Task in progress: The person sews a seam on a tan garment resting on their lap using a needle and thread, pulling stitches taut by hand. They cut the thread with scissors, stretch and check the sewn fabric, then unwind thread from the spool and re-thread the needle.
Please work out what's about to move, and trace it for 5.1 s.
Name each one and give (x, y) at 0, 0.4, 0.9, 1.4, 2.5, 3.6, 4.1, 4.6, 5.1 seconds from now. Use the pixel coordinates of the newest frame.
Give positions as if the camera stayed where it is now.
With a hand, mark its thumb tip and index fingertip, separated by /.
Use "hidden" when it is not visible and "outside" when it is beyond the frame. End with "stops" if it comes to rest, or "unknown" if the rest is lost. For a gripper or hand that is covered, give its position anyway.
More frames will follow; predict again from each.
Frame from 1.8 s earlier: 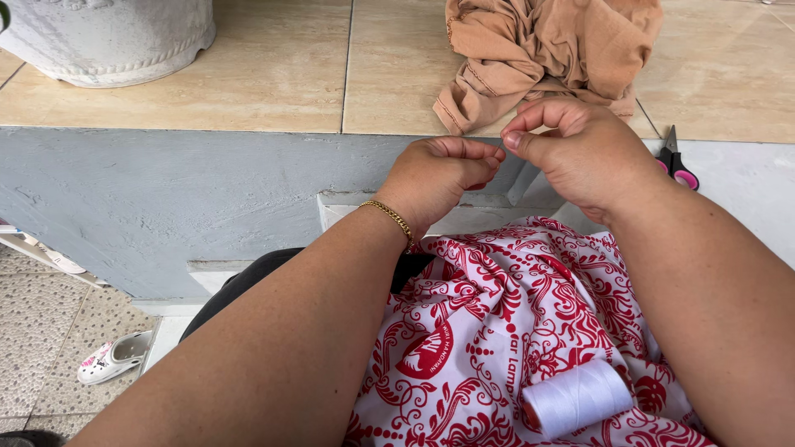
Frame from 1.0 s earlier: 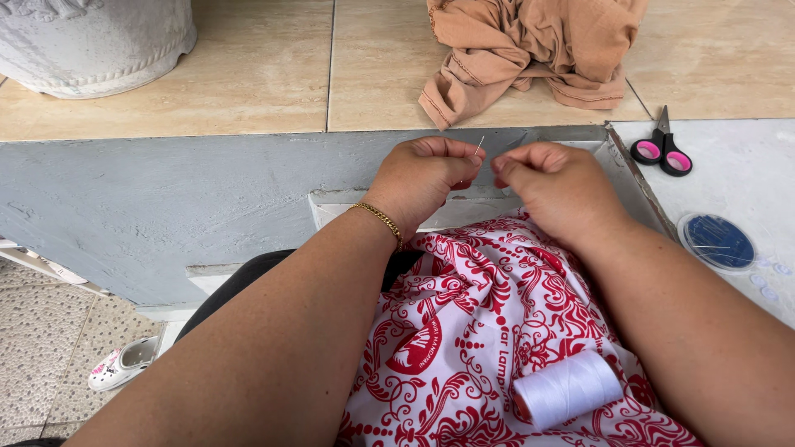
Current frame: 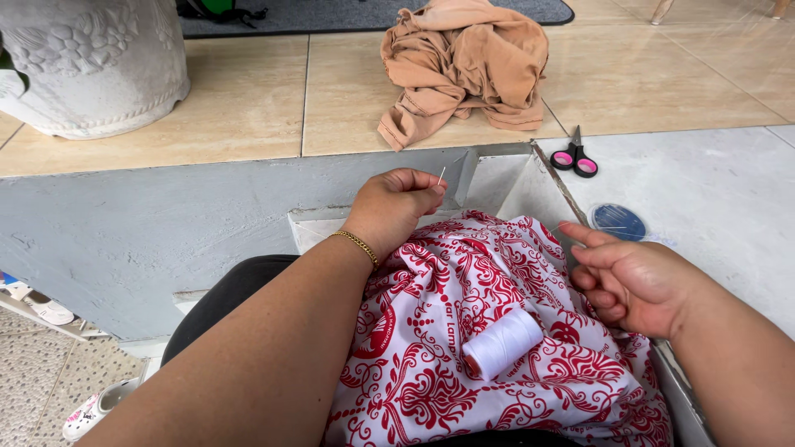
silver sewing needle: (441, 178) (423, 154) (403, 141) (386, 118) (381, 110) (381, 120) (398, 110) (432, 124) (430, 117)
strand of white thread: (615, 230) (556, 209) (458, 171) (432, 141) (424, 159) (475, 112) (456, 102) hidden hidden
left hand: (440, 194)/(442, 190) (426, 167)/(429, 166) (397, 129)/(413, 131) (379, 110)/(394, 109) (384, 110)/(387, 106) (390, 130)/(389, 127) (401, 127)/(409, 122) (415, 135)/(423, 117) (420, 130)/(426, 127)
right hand: (583, 252)/(564, 233) (618, 160)/(593, 156) (448, 160)/(440, 175) (419, 164)/(404, 122) (450, 148)/(441, 150) (573, 25)/(563, 36) (480, 104)/(461, 73) (448, 127)/(432, 83) (441, 134)/(428, 113)

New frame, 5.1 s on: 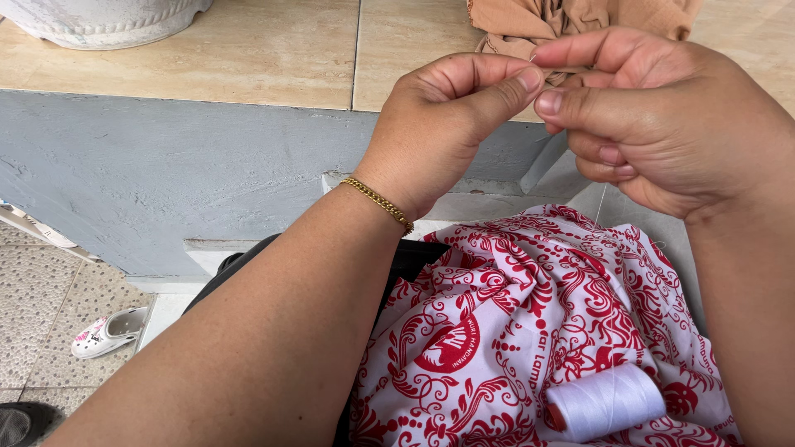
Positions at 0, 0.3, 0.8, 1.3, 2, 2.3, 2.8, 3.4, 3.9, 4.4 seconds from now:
silver sewing needle: (548, 68) (549, 60) (552, 47) (546, 54) (537, 63) stops
left hand: (530, 86)/(531, 82) (527, 75)/(533, 60) (520, 100)/(534, 28) (516, 60)/(536, 29) (524, 77)/(538, 53) (525, 78)/(537, 55) (527, 79)/(539, 52) (528, 77)/(541, 47) (529, 79)/(544, 52) (524, 72)/(543, 50)
right hand: (560, 97)/(540, 61) (556, 87)/(555, 96) (570, 60)/(561, 69) (593, 39)/(576, 56) (591, 41)/(596, 75) (586, 43)/(577, 72) (582, 40)/(573, 79) (583, 46)/(569, 75) (579, 45)/(578, 88) (582, 42)/(579, 70)

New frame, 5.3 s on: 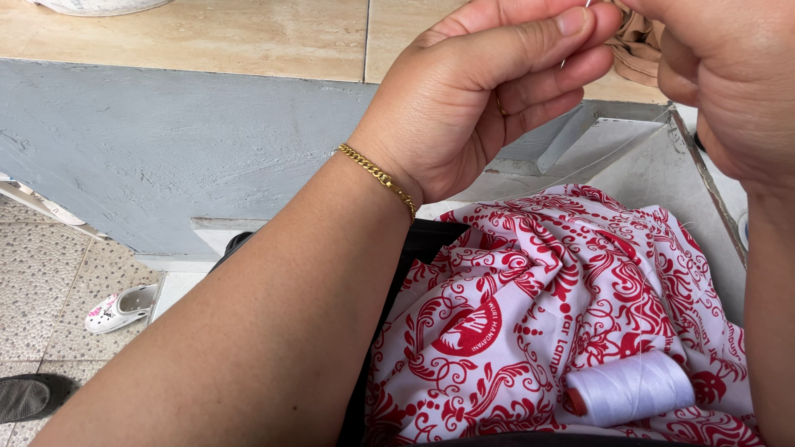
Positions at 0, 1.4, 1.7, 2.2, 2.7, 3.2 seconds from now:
right hand: outside/(640, 25) outside/(635, 26) outside/(637, 28) outside/(636, 19) outside/(680, 27) outside/(684, 37)

